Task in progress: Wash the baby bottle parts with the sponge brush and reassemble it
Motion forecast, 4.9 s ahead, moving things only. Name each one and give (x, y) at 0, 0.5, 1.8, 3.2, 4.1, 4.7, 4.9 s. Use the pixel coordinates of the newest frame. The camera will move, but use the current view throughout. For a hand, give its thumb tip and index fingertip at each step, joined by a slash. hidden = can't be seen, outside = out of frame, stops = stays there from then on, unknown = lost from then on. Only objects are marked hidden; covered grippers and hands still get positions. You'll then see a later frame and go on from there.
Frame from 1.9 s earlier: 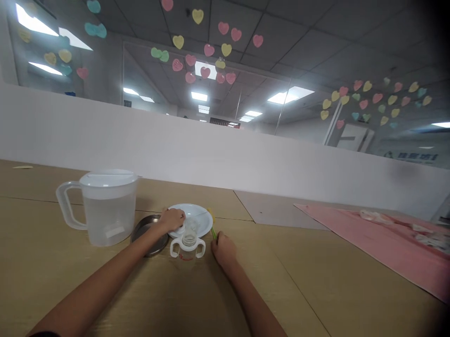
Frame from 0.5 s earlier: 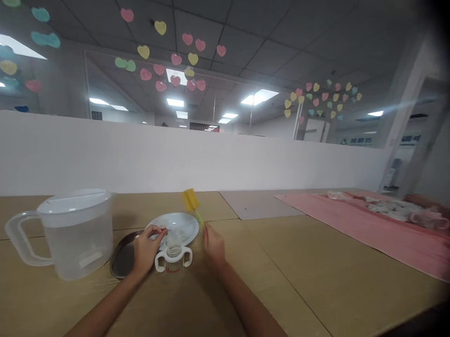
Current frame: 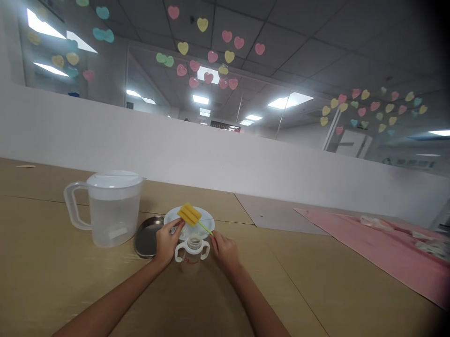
yellow sponge brush with green handle: (200, 223) (205, 221) (200, 223) (207, 216) (200, 222) (207, 218) (206, 219)
clear nipple with weighted straw: (179, 225) (182, 222) (185, 218) (183, 217) (183, 207) (159, 212) (158, 221)
left hand: (184, 222)/(184, 220) (181, 220)/(184, 218) (182, 220)/(183, 218) (183, 215)/(184, 215) (180, 210)/(181, 209) (158, 213)/(157, 214) (158, 220)/(157, 221)

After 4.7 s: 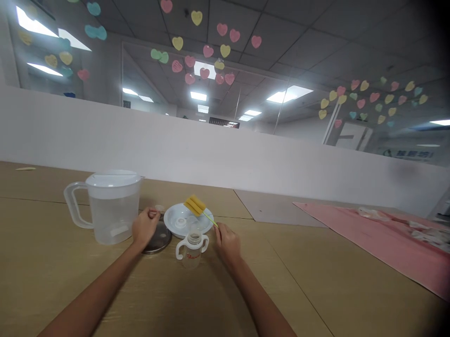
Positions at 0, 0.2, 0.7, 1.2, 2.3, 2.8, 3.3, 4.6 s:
yellow sponge brush with green handle: (205, 213) (204, 214) (205, 215) (205, 214) (199, 226) (192, 229) (197, 225) (208, 214)
clear dome bottle cap: (192, 223) (192, 223) (189, 219) (187, 216) (175, 220) (168, 225) (174, 217) (157, 213)
left hand: (158, 211)/(157, 212) (159, 217)/(157, 218) (179, 214)/(182, 212) (189, 218)/(187, 209) (180, 228)/(179, 213) (171, 223)/(173, 218) (179, 227)/(177, 215) (158, 214)/(158, 202)
right hand: (217, 226)/(215, 226) (216, 226)/(215, 227) (217, 226)/(215, 228) (217, 226)/(215, 228) (212, 233)/(212, 233) (209, 236)/(208, 231) (213, 232)/(211, 228) (217, 227)/(217, 227)

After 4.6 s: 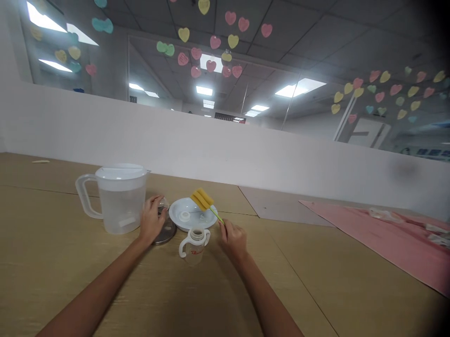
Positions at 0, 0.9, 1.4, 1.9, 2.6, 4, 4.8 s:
yellow sponge brush with green handle: (212, 209) (210, 210) (216, 208) (204, 216) (208, 215) (210, 212) (203, 218)
white screw collar ring: (185, 216) (185, 216) (185, 216) (185, 216) (185, 216) (187, 213) (164, 205)
left hand: (163, 207)/(163, 196) (163, 210)/(168, 202) (202, 220)/(207, 216) (185, 219)/(185, 216) (171, 217)/(173, 211) (188, 212)/(185, 212) (165, 210)/(162, 200)

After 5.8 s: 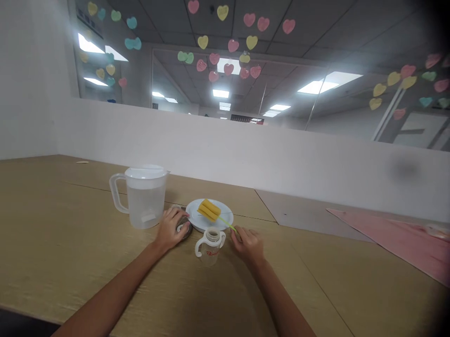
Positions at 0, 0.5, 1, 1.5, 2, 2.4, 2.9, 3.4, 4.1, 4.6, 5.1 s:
yellow sponge brush with green handle: (220, 218) (223, 218) (224, 218) (232, 210) (228, 211) (231, 215) (236, 213) (248, 222) (234, 229) (232, 220) (230, 210)
clear baby bottle with white handles: (210, 247) (214, 247) (215, 249) (216, 244) (198, 200) (202, 202) (204, 193) (196, 200) (213, 243) (210, 242) (210, 242)
left hand: (189, 224)/(190, 218) (219, 252)/(210, 222) (221, 263)/(223, 238) (219, 257)/(223, 236) (197, 204)/(202, 190) (199, 205)/(206, 195) (201, 193)/(210, 187) (203, 202)/(198, 194) (217, 252)/(214, 227) (184, 217)/(184, 220) (184, 221)/(184, 226)
right hand: (233, 229)/(234, 229) (234, 229)/(235, 230) (234, 229)/(235, 229) (241, 226)/(239, 228) (241, 226)/(241, 230) (238, 227)/(243, 235) (238, 224)/(241, 231) (248, 230)/(247, 235) (237, 232)/(238, 235) (239, 211)/(239, 216) (228, 212)/(226, 210)

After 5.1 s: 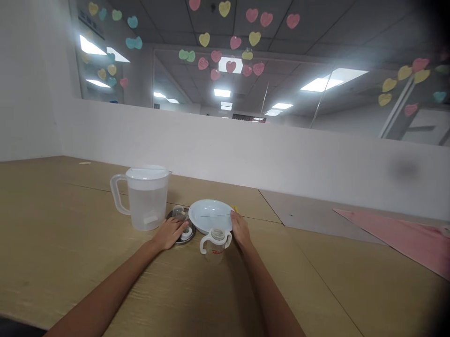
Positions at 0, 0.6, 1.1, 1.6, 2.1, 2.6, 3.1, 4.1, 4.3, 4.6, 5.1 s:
clear nipple with weighted straw: hidden (181, 202) (197, 214) (204, 219) (204, 220) (203, 220) (203, 221) (205, 225) (206, 225) (203, 223) (202, 217)
thin wire straw brush: (216, 215) (222, 220) (224, 223) (223, 212) (210, 224) (211, 223) (211, 225) hidden hidden hidden hidden
left hand: (187, 223)/(186, 228) (179, 211)/(183, 210) (197, 213)/(202, 207) (204, 220)/(207, 223) (204, 220)/(207, 224) (205, 220)/(207, 223) (205, 220)/(209, 222) (207, 224)/(211, 225) (207, 224)/(211, 226) (205, 225)/(209, 229) (202, 218)/(206, 216)
right hand: (232, 213)/(230, 212) (238, 215)/(236, 216) (239, 220)/(235, 218) (238, 218)/(235, 213) (219, 236)/(214, 229) (221, 230)/(215, 225) (222, 230)/(217, 225) (213, 229)/(207, 229) (211, 225)/(208, 231) (206, 226)/(203, 227) (205, 227)/(201, 226)

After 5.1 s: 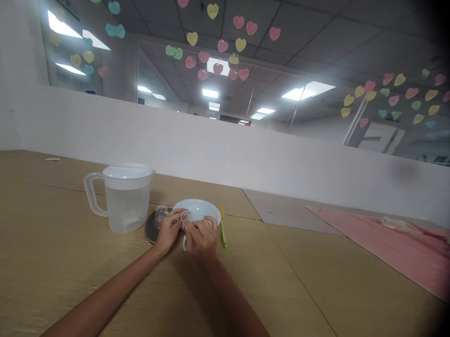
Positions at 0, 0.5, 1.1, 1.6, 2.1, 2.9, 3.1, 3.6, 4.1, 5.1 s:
clear nipple with weighted straw: (186, 216) (191, 220) (190, 219) (194, 208) (198, 215) (202, 213) (203, 223) (200, 230) (200, 230) hidden
white screw collar ring: (166, 233) (166, 233) (166, 233) (166, 233) (166, 233) (166, 233) (166, 233) (170, 227) (165, 227) (179, 230)
thin wire straw brush: hidden hidden hidden (213, 210) (211, 219) (213, 218) (211, 217) (207, 217) stops
left hand: (185, 217)/(190, 214) (192, 220)/(197, 218) (190, 216)/(196, 216) (194, 207)/(199, 207) (195, 212)/(196, 215) (203, 216)/(207, 219) (204, 227)/(207, 228) (174, 219)/(177, 218) (167, 220)/(165, 223) (173, 219)/(174, 219)
right hand: (188, 225)/(184, 224) (194, 223)/(189, 220) (184, 240)/(179, 237) (231, 210)/(224, 210) (228, 213)/(222, 219) (224, 214)/(218, 220) (223, 214)/(217, 221) (219, 218)/(217, 219) (224, 214)/(220, 216) (175, 238)/(182, 216)

